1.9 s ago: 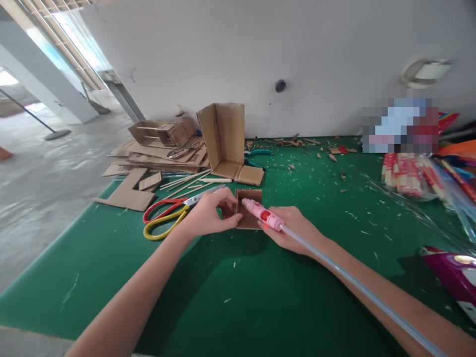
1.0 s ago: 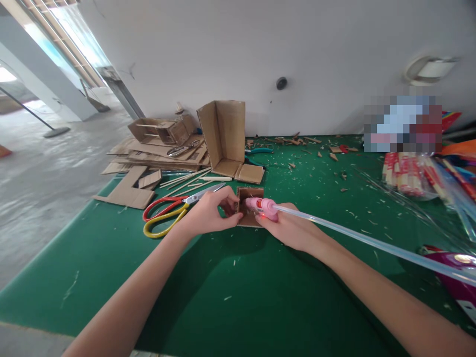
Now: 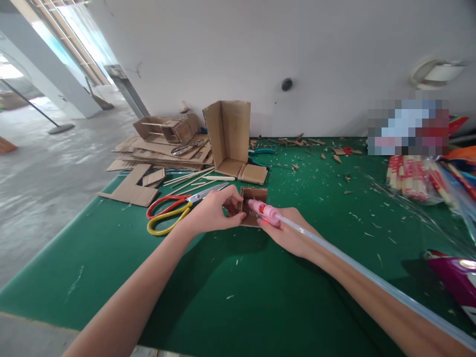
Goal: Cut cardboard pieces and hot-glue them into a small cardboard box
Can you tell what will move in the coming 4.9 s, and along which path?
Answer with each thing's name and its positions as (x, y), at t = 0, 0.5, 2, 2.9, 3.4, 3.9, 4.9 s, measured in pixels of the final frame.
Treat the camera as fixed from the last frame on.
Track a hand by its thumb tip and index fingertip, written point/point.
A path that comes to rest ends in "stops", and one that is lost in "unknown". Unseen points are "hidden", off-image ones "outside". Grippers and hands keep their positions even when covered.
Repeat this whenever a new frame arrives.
pink hot glue gun: (266, 212) (269, 210) (275, 203) (294, 201) (276, 203) (274, 211) (272, 205)
right hand: (264, 218)/(259, 223) (266, 217)/(275, 227) (271, 210)/(262, 210) (290, 210)/(278, 202) (269, 213)/(275, 224) (269, 222)/(273, 230) (266, 217)/(277, 231)

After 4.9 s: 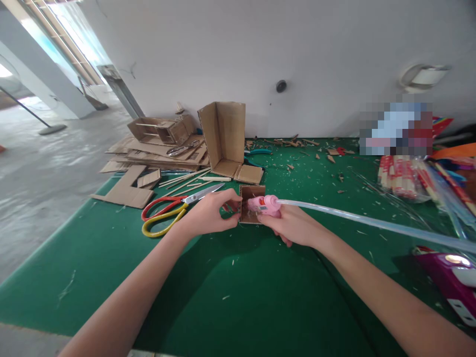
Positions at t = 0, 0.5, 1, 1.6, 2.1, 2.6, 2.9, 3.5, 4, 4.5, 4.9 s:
pink hot glue gun: (266, 205) (268, 218) (311, 195) (303, 177) (304, 179) (304, 179) (304, 179) (304, 179) (304, 179) (304, 179) (297, 172)
small open cardboard box: (252, 204) (252, 203) (250, 202) (237, 204) (237, 198) (248, 197) (248, 198) (248, 198) (248, 198) (236, 196) (239, 195)
left hand: (237, 216)/(242, 205) (236, 216)/(240, 205) (234, 204)/(234, 200) (224, 201)/(233, 178) (223, 190)/(229, 183) (233, 189)/(235, 180) (233, 190)/(237, 183) (233, 189)/(238, 183) (234, 189)/(238, 184) (225, 180)/(229, 174) (224, 180)/(229, 178)
right hand: (261, 217)/(271, 230) (267, 232)/(285, 244) (308, 209)/(306, 213) (297, 182)/(302, 192) (299, 199)/(323, 214) (267, 210)/(272, 209) (261, 204)/(263, 208) (263, 203)/(267, 211) (263, 202)/(266, 210) (306, 213)/(323, 221) (300, 190)/(310, 195)

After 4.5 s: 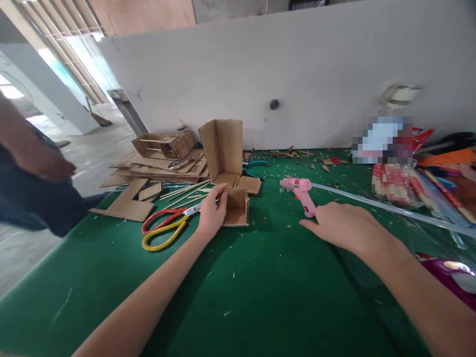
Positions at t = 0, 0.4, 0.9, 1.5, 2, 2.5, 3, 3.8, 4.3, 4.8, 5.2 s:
pink hot glue gun: (300, 188) (292, 182) (292, 180) (292, 179) (292, 179) (292, 177) (286, 212) (277, 216) (275, 220) stops
small open cardboard box: (235, 207) (238, 206) (236, 206) (236, 208) (226, 215) stops
left hand: (225, 192)/(228, 185) (224, 191)/(228, 189) (224, 192)/(229, 189) (233, 196)/(232, 191) (228, 197)/(227, 194) (232, 200)/(230, 196) (234, 207)/(232, 200) stops
right hand: (303, 222)/(321, 229) (296, 200)/(307, 204) (298, 201)/(314, 212) (251, 197)/(247, 197) (285, 213)/(308, 223) (289, 184)/(287, 185) (274, 219)/(273, 224) (268, 225)/(264, 224) (266, 228)/(277, 232) (266, 229)/(280, 234) (266, 231)/(273, 235)

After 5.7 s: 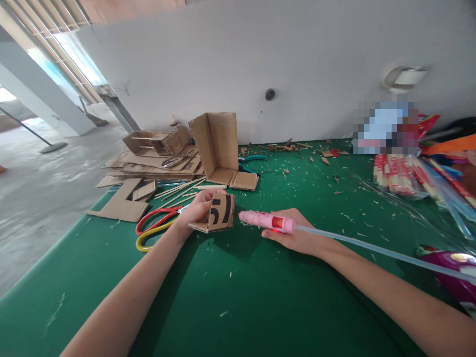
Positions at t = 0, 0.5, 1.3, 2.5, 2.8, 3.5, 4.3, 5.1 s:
pink hot glue gun: (269, 221) (268, 223) (268, 227) (267, 233) (266, 231) (266, 219) stops
left hand: (226, 206)/(225, 198) (226, 206)/(225, 197) (225, 206)/(227, 194) (224, 195)/(219, 190) (224, 195)/(219, 190) (223, 196)/(216, 190) (222, 195)/(216, 189) (225, 198)/(219, 192)
right hand: (260, 233)/(270, 235) (260, 236)/(274, 238) (261, 238)/(278, 239) (259, 243)/(275, 242) (257, 241)/(275, 239) (259, 226)/(270, 233) stops

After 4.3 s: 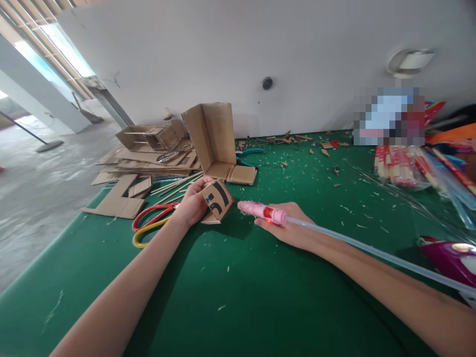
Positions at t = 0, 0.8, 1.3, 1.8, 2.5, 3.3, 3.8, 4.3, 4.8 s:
pink hot glue gun: (263, 212) (266, 212) (290, 188) (301, 170) (303, 168) stops
small open cardboard box: (217, 201) (219, 204) (218, 200) (222, 197) (242, 205) stops
small square cardboard piece: (243, 175) (243, 175) (243, 175) (243, 175) (243, 175) (244, 170) (261, 177) (269, 202) (267, 242)
left hand: (217, 189)/(211, 184) (220, 192)/(215, 187) (216, 185)/(208, 182) (210, 192)/(211, 182) (213, 193)/(218, 184) (242, 176)/(243, 164) (255, 176)/(249, 178) (263, 209)/(262, 206) (253, 254)/(255, 254)
right hand: (257, 220)/(264, 226) (258, 221)/(270, 226) (276, 194)/(275, 205) (292, 179)/(290, 175) (294, 175)/(291, 168) (295, 175)/(294, 172) (296, 175)/(292, 168) (297, 175)/(292, 165) (299, 174)/(298, 173)

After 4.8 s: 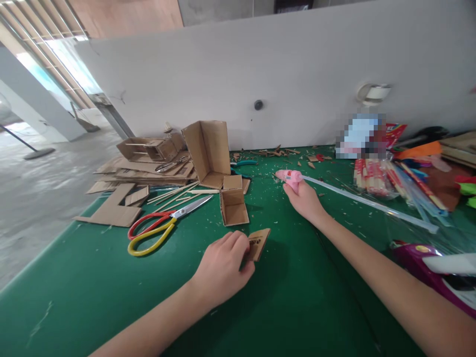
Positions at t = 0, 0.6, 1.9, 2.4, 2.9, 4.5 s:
small square cardboard piece: (257, 245) (246, 224) (251, 201) (247, 200) (249, 200) (245, 194)
left hand: (244, 256)/(246, 256) (243, 247)/(248, 235) (225, 208)/(233, 194) (226, 208)/(233, 196) (212, 197)/(228, 186) (227, 215)/(235, 202)
right hand: (285, 185)/(285, 183) (249, 242)/(269, 254) (251, 204)/(257, 210) (251, 204)/(255, 210) (255, 210)/(257, 206) (247, 196)/(249, 203)

